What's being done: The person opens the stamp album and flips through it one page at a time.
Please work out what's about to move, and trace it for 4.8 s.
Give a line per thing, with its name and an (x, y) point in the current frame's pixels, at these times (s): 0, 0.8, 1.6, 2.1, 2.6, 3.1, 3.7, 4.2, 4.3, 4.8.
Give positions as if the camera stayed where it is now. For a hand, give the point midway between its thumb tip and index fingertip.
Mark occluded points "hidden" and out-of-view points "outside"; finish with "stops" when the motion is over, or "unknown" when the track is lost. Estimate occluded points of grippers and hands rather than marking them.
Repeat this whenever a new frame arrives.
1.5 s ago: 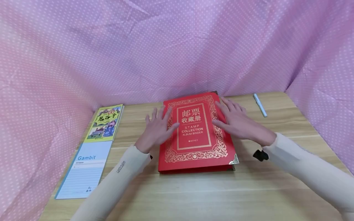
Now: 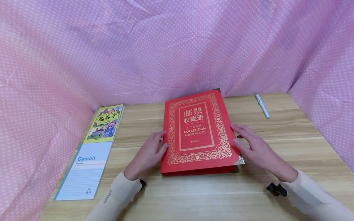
red stamp album: (197, 130) (210, 125) (203, 122) (197, 129) (188, 132) (179, 135) (180, 136) (188, 135) (190, 135) (193, 134)
left hand: (166, 141) (182, 141) (205, 121) (199, 110) (180, 106) (134, 110) (109, 127) (127, 141) (130, 142) (139, 149)
right hand: (232, 134) (247, 114) (221, 106) (205, 112) (197, 120) (214, 122) (237, 144) (243, 141) (244, 139) (249, 135)

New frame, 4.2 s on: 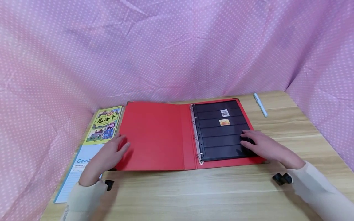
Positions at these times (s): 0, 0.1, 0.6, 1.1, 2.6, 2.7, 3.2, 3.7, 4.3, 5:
black page with white and orange stamps: (221, 131) (221, 131) (221, 131) (221, 131) (213, 125) (213, 125) (211, 118) (202, 116) (193, 113) (178, 127)
left hand: (125, 142) (128, 143) (137, 150) (139, 152) (139, 153) (139, 153) (139, 152) (139, 152) (140, 143) (155, 131)
right hand: (241, 140) (242, 138) (247, 134) (245, 133) (229, 129) (229, 127) (233, 113) (220, 111) (202, 127) (191, 153)

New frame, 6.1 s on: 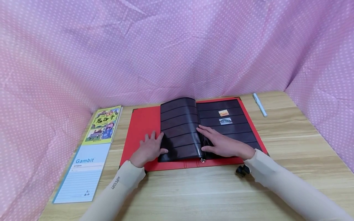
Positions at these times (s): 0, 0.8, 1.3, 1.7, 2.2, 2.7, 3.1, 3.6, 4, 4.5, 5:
black page with white and orange stamps: (180, 130) (178, 130) (175, 131) (171, 135) stops
left hand: (163, 144) (160, 143) (154, 143) (150, 146) (150, 146) unknown
right hand: (198, 139) (194, 139) (189, 141) (192, 138) (231, 133) (240, 136) (243, 134) (244, 133) (246, 131) stops

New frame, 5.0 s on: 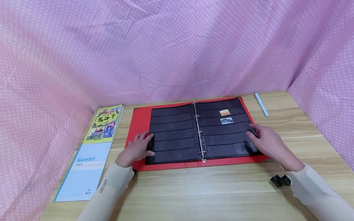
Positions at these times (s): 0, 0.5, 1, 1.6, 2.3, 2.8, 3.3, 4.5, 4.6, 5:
black page with orange and grey stamps: (226, 128) (223, 127) (218, 121) (209, 117) (195, 111) (178, 121) (180, 128) stops
right hand: (249, 129) (240, 128) (235, 121) (225, 112) (205, 124) (197, 144) (196, 148) (198, 139) (196, 139) (191, 141)

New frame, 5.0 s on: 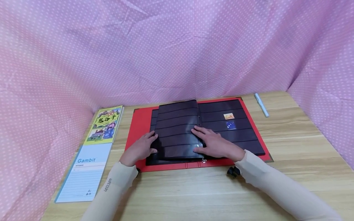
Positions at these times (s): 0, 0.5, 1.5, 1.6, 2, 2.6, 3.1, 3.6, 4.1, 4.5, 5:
black page with orange and grey stamps: (178, 130) (172, 136) stops
black page with orange and dark blue stamps: (228, 130) (228, 130) (227, 130) (227, 129) (224, 126) (218, 118) (207, 118) (198, 115) (184, 112) (175, 127) (181, 129)
right hand: (191, 141) (209, 133) (244, 123) (245, 121) (240, 118) (234, 109) (222, 106) (209, 115) (196, 141) (192, 152) (196, 144)

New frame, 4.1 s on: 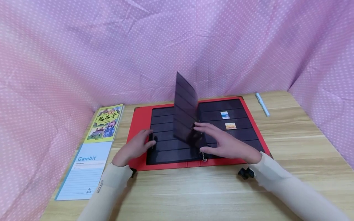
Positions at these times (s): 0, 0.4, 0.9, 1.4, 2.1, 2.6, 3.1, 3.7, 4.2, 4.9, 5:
black page with orange and dark blue stamps: (186, 110) (177, 126) (182, 128) (182, 129) (181, 129) (180, 129) (178, 130) (178, 129) (177, 130) (174, 132) (174, 133)
left hand: (152, 138) (153, 126) (165, 141) (163, 141) (161, 143) (160, 143) (156, 143) (157, 143) (158, 143) (158, 148) (158, 148)
right hand: (197, 140) (192, 151) (196, 143) (200, 137) (198, 138) (196, 138) (190, 141) (194, 135) unknown

